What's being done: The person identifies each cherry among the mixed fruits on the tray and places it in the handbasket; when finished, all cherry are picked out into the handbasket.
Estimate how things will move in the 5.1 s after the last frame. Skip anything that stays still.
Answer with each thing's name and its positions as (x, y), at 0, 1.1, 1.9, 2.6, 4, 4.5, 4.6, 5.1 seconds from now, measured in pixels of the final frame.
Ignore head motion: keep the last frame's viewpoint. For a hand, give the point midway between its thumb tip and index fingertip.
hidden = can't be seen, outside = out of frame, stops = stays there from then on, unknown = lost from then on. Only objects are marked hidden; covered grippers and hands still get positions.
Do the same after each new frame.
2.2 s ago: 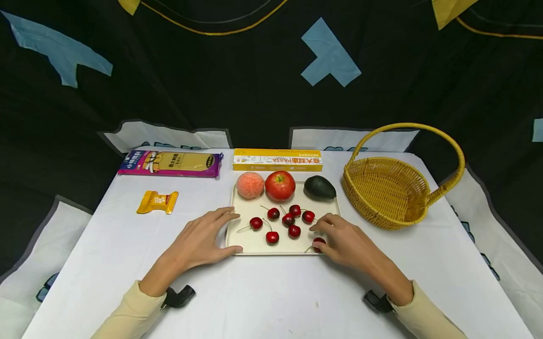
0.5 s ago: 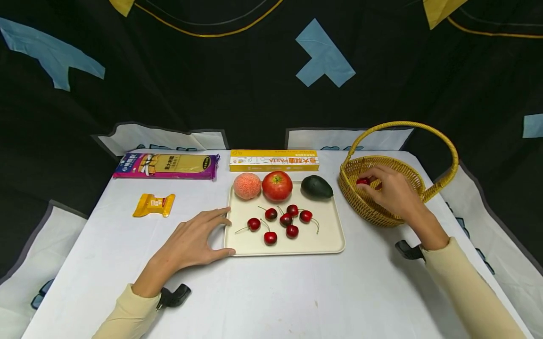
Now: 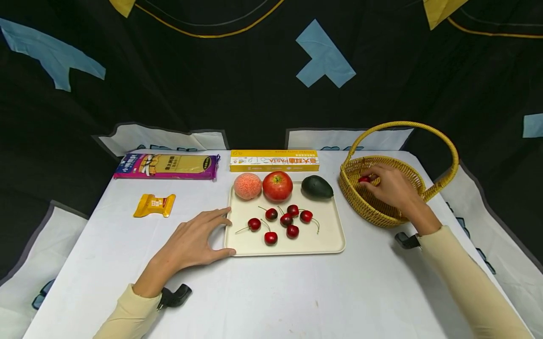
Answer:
red cherry: (305, 217) (305, 217) (305, 217) (305, 217) (314, 210) (333, 193) (336, 191) (354, 184)
right hand: (354, 180) (351, 177) (347, 175) (316, 200) (305, 213) (324, 195) (327, 193) (344, 186)

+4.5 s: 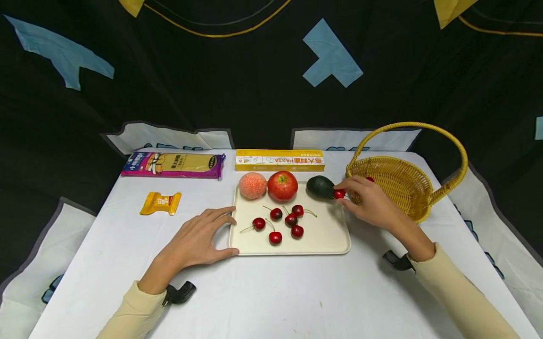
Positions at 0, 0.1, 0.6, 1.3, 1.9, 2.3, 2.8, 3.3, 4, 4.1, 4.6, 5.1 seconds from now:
red cherry: (339, 194) (342, 192) (360, 184) (376, 182) stops
right hand: (330, 196) (333, 194) (350, 186) (366, 183) (370, 178) (370, 179) (368, 178) (367, 177) (354, 172) (349, 174) (325, 184) (302, 198)

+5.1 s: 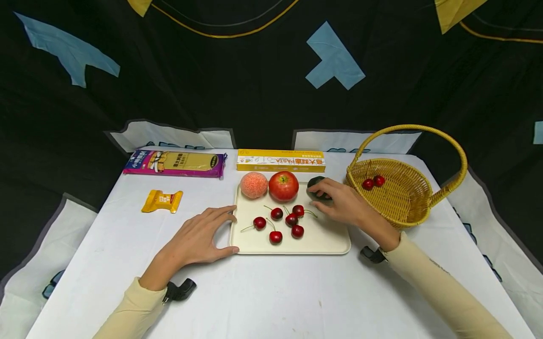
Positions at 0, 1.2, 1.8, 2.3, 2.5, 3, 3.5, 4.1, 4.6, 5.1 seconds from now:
red cherry: (298, 211) (302, 207) (320, 192) (343, 183) (351, 181) (372, 181) (385, 179) (390, 179) (386, 182) (386, 183)
right hand: (303, 198) (296, 209) (313, 193) (338, 185) (345, 182) (365, 182) (377, 179) stops

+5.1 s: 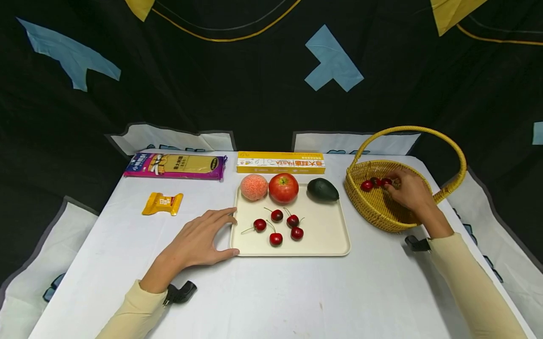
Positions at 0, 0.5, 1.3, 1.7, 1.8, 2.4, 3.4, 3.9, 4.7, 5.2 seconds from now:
red cherry: (297, 234) (297, 234) (297, 234) (297, 234) (297, 234) (296, 234) (326, 213) (348, 194) (371, 187) (373, 187)
right hand: (378, 181) (364, 177) (317, 204) (300, 224) (298, 226) (291, 237) (316, 215) (340, 197) (363, 187) (365, 189)

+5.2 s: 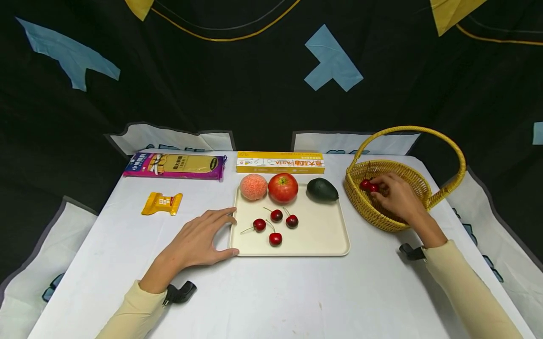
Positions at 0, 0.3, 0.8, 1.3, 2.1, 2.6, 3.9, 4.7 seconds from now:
dark red cherry: (292, 221) (292, 221) (292, 221) (292, 221) (292, 221) (292, 221) (323, 202) (370, 187)
right hand: (365, 189) (366, 189) (364, 190) (355, 181) (307, 204) (287, 221) (317, 206) (362, 188)

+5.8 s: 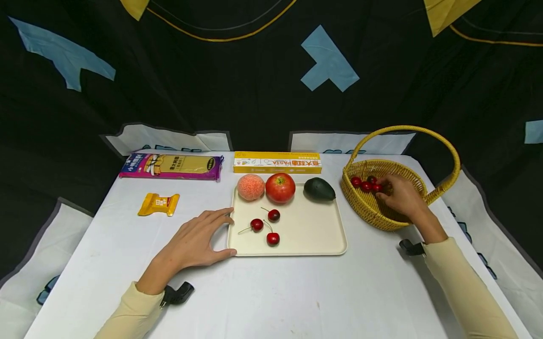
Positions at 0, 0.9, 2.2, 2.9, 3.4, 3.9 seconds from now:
right hand: (370, 189) (350, 182) (286, 209) (267, 218) (267, 220) (272, 213)

